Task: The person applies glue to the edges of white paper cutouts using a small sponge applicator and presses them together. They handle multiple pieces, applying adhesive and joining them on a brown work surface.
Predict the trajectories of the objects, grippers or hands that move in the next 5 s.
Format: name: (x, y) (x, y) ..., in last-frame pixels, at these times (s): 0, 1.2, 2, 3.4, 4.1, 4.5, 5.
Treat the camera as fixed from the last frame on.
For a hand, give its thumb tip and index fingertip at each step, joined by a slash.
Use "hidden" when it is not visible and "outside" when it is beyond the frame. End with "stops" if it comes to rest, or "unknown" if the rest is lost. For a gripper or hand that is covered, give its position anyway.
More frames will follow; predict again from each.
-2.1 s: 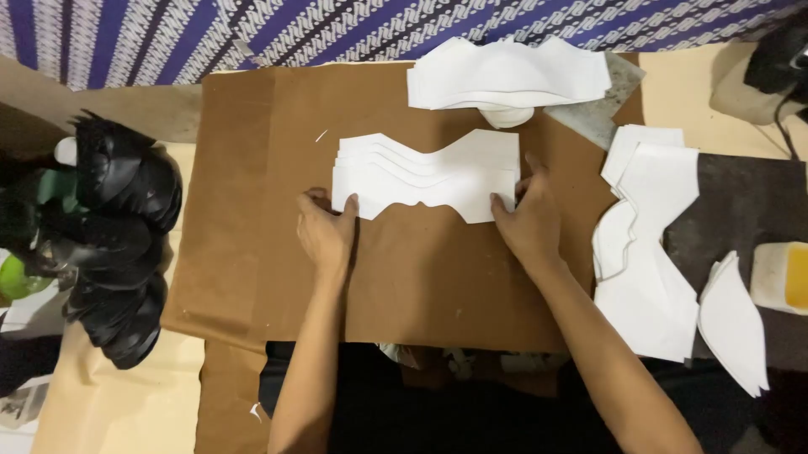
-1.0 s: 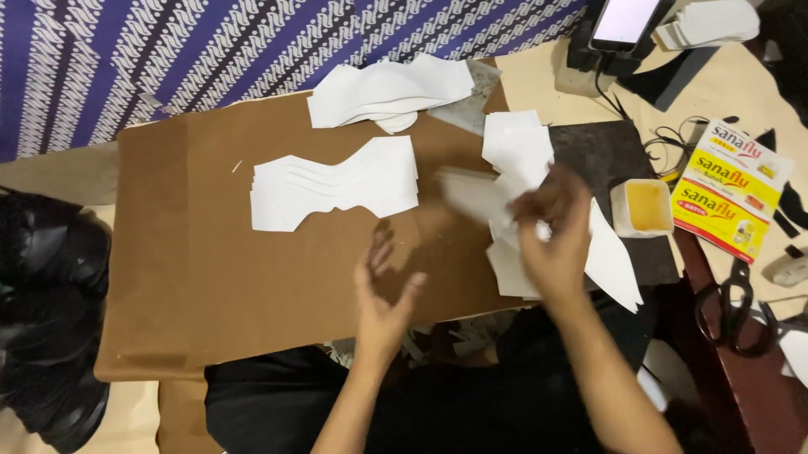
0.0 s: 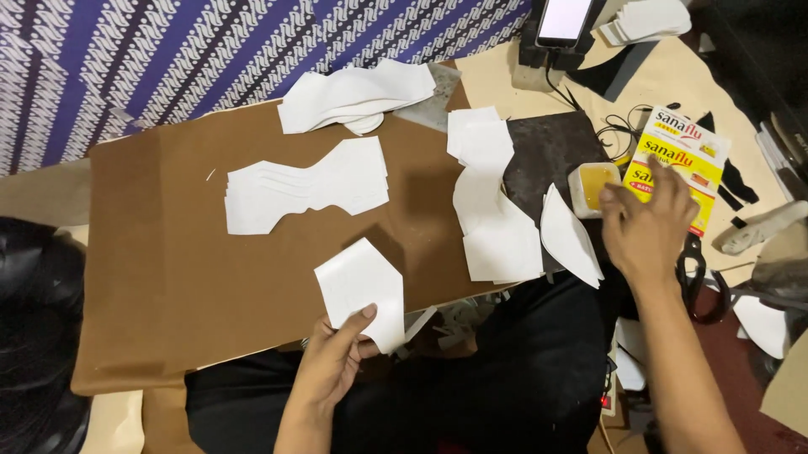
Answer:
white bow-shaped paper cutout: (369, 298) (405, 310) (398, 308) (409, 315) (406, 326) (408, 333) (406, 334)
left hand: (372, 309)/(376, 293) (413, 336)/(413, 321) (396, 329)/(399, 307) (406, 343)/(375, 362) (384, 313)/(373, 332) (398, 340)/(405, 310) (392, 332)/(404, 304)
right hand: (608, 193)/(609, 188) (460, 339)/(439, 299) (446, 355)/(419, 325) (444, 358)/(424, 311) (429, 370)/(422, 322) (423, 359)/(409, 316) (422, 367)/(409, 349)

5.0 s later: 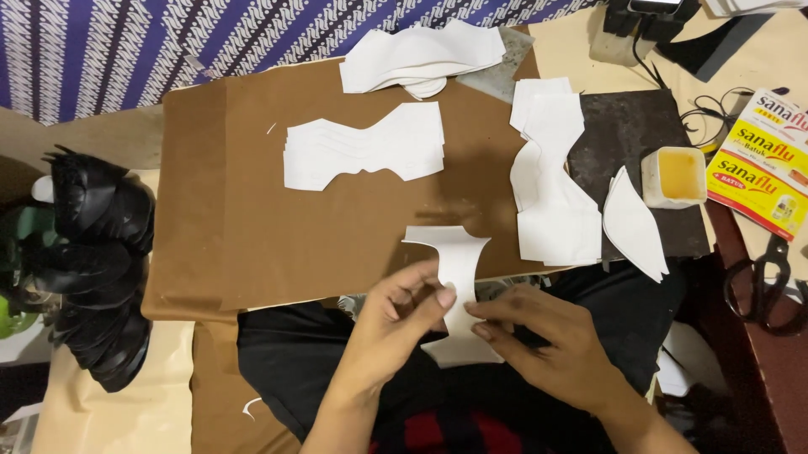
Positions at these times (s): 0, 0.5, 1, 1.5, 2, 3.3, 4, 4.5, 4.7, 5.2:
white bow-shaped paper cutout: (460, 298) (456, 294) (451, 288) (436, 281) (380, 257) (363, 171) stops
left hand: (451, 292)/(463, 267) (457, 299)/(449, 317) (445, 286)/(459, 269) (431, 271)/(441, 243) (360, 251)/(345, 230) (307, 184)/(298, 199) (307, 183)/(294, 195) (286, 200)/(253, 199) (314, 243)/(318, 236) (561, 172)/(531, 164)
right hand: (478, 329)/(468, 310) (487, 314)/(466, 293) (488, 328)/(470, 317) (495, 349)/(477, 344) (450, 323)/(502, 240) (428, 160)/(448, 129) (427, 162)/(448, 130) (492, 175)/(530, 130) (592, 177)/(622, 148) (652, 175)/(675, 166)

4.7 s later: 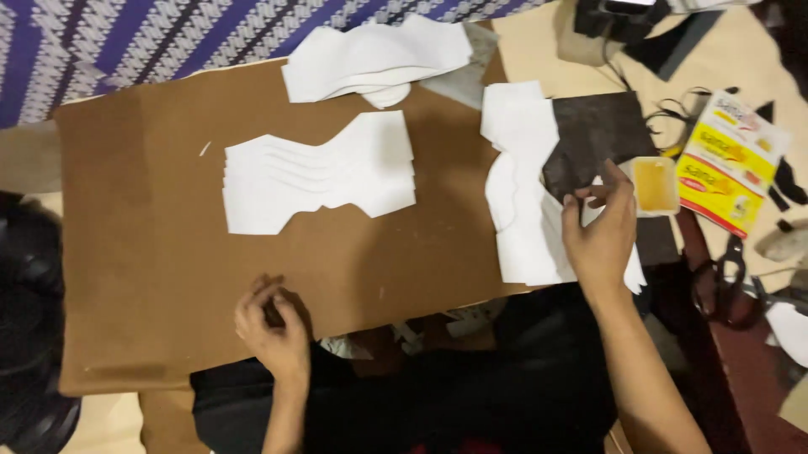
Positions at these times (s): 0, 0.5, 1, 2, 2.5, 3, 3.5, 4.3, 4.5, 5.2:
white bow-shaped paper cutout: (520, 189) (520, 189) (514, 182) (426, 320) (444, 378) (450, 384) (443, 373) (435, 363) (435, 366) (444, 391)
left hand: (274, 295)/(278, 285) (538, 189)/(506, 181) (514, 173)/(496, 174) (434, 347)/(432, 316) (441, 419)/(449, 388) (443, 425)/(451, 393) (440, 416)/(450, 372) (451, 405)/(449, 392) (448, 398)/(417, 428) (434, 386)/(442, 391)
right hand: (574, 200)/(605, 171) (630, 192)/(649, 180) (651, 215)/(653, 208) (627, 342)/(641, 282) (535, 431)/(512, 397) (549, 434)/(529, 402) (540, 413)/(507, 386) (481, 410)/(506, 351) (491, 415)/(487, 356) outside/(471, 431)

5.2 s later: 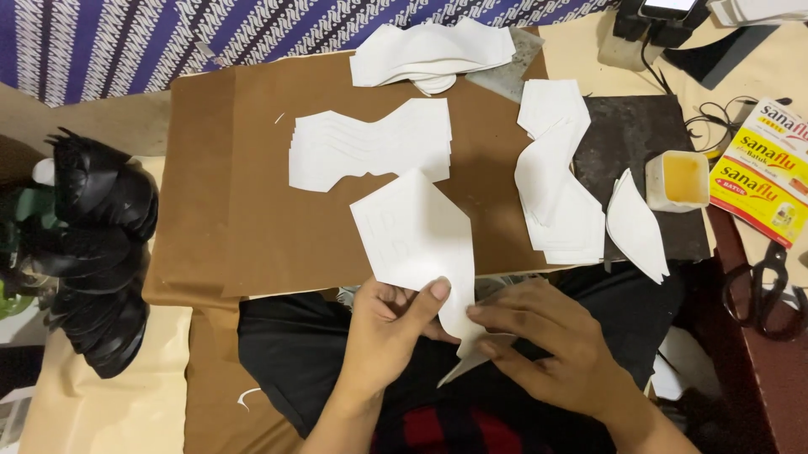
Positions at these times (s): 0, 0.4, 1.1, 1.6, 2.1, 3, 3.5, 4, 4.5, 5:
white bow-shaped paper cutout: (454, 290) (457, 288) (458, 289) (453, 284) (446, 285) (398, 268) (365, 261) (373, 185) (373, 177) (371, 175)
left hand: (446, 283)/(453, 298) (459, 296)/(426, 310) (447, 289)/(461, 283) (447, 284)/(463, 267) (434, 275)/(443, 249) (375, 250)/(366, 228) (293, 239)/(292, 228) (308, 186)/(298, 196) (310, 178)/(301, 191) (313, 177)/(276, 174)
right hand: (482, 340)/(472, 314) (480, 314)/(475, 276) (478, 321)/(473, 290) (475, 318)/(458, 291) (481, 321)/(462, 311) (498, 349)/(518, 285) (463, 276)/(500, 201) (436, 171)/(462, 134) (435, 163)/(457, 130) (436, 166)/(459, 126)

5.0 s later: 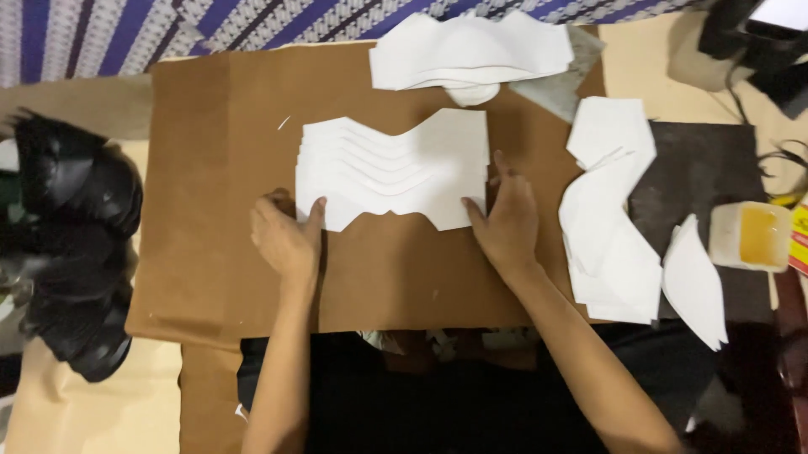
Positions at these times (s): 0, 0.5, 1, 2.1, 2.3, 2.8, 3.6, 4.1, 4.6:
stack of white leaf-shaped cutouts: (693, 282) (693, 282) (693, 282) (693, 282) (693, 282) (693, 282) (681, 268) (604, 317) (592, 250)
left hand: (321, 202)/(279, 199) (520, 246)/(531, 232) (736, 280)/(732, 199) (745, 317)/(750, 198) (659, 251)/(655, 215) (566, 236)/(543, 220) (546, 252)/(535, 235) (637, 305)/(639, 301) (613, 263)/(577, 218)
right hand: (468, 201)/(500, 158) (621, 259)/(645, 234) (798, 286)/(798, 248) (773, 358)/outside (774, 367)/(806, 348) (704, 327)/(718, 315) (666, 284)/(721, 274) (615, 368)/(679, 321) (745, 330)/(804, 312)

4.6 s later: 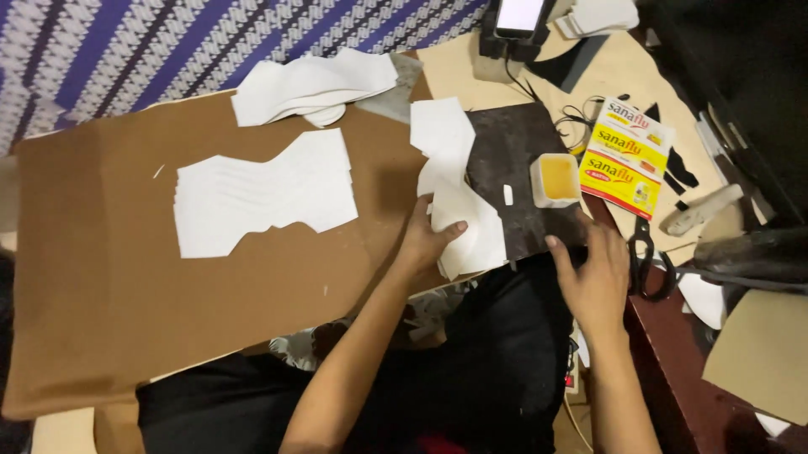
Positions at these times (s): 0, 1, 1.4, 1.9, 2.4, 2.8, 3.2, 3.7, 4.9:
stack of white leaf-shaped cutouts: (449, 217) (439, 178) (438, 177) (427, 190) stops
single white leaf-shaped cutout: hidden hidden hidden (427, 280) (409, 371) (406, 378) (408, 378) (414, 372) (394, 344)
left hand: (463, 221)/(435, 195) (466, 220)/(451, 207) (465, 218)/(456, 210) (424, 248)/(429, 243) (405, 339)/(414, 321) (404, 349)/(410, 339) (410, 352)/(419, 340) (406, 339)/(418, 339) (369, 307)/(380, 302)
right hand: (548, 239)/(578, 214) (562, 192)/(564, 187) (562, 206)/(570, 197) (542, 222)/(547, 223) (446, 357)/(414, 321) (457, 342)/(424, 325) (451, 340)/(427, 308) (450, 368)/(414, 329) (422, 359)/(416, 328)

